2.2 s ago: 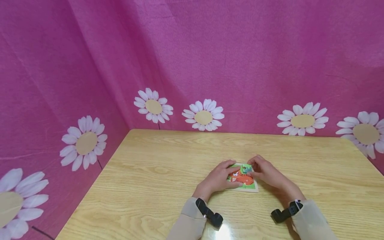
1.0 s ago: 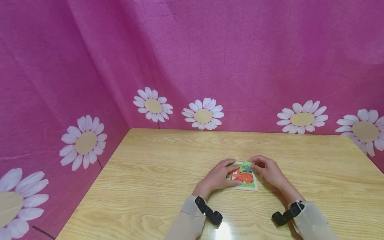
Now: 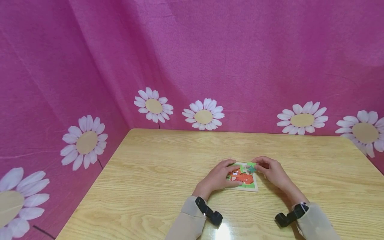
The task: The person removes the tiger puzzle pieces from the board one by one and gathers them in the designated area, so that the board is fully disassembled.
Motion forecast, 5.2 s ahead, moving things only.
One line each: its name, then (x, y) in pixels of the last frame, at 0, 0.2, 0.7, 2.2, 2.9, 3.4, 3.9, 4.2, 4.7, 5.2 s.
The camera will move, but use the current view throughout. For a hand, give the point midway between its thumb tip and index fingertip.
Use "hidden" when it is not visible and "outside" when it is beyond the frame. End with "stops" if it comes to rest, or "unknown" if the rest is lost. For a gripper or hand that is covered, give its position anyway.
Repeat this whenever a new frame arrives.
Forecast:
green leaf puzzle piece: (251, 167) (253, 168) (256, 168) (269, 169) (272, 170) (271, 170) (271, 170) (270, 170) stops
right hand: (253, 162) (254, 162) (257, 162) (270, 164) (272, 164) (272, 164) (271, 165) (270, 165) (269, 164) (263, 165)

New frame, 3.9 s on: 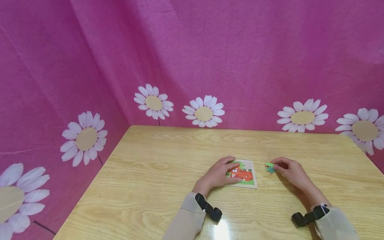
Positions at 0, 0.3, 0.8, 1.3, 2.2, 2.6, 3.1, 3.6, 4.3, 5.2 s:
right hand: (270, 163) (270, 163) (269, 162) (263, 162) (249, 168) stops

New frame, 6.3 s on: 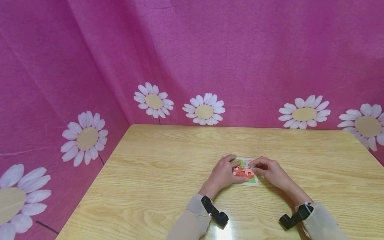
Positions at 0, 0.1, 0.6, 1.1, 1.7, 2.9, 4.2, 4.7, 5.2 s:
orange tiger back puzzle piece: (248, 170) (248, 170) (249, 170) (249, 170) (253, 170) (265, 169) (279, 169) (283, 168) (286, 168)
right hand: (250, 165) (251, 165) (250, 165) (251, 164) (255, 163) (266, 163) (280, 162) (284, 162) (288, 162)

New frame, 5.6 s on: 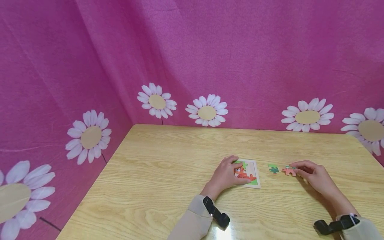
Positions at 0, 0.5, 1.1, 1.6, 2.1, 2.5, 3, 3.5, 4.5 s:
right hand: (290, 165) (289, 165) (287, 164) (287, 164) (286, 163) (280, 164) (266, 169) (256, 174) (250, 175)

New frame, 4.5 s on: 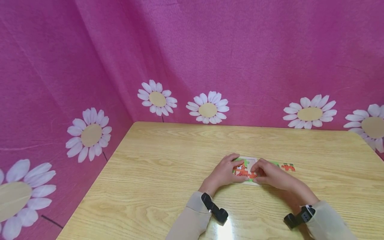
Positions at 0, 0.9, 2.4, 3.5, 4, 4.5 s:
orange and green corner puzzle piece: (253, 177) (254, 176) (255, 176) (266, 173) (273, 172) (282, 171)
right hand: (251, 173) (254, 172) (256, 169) (265, 165) (272, 164) (280, 163)

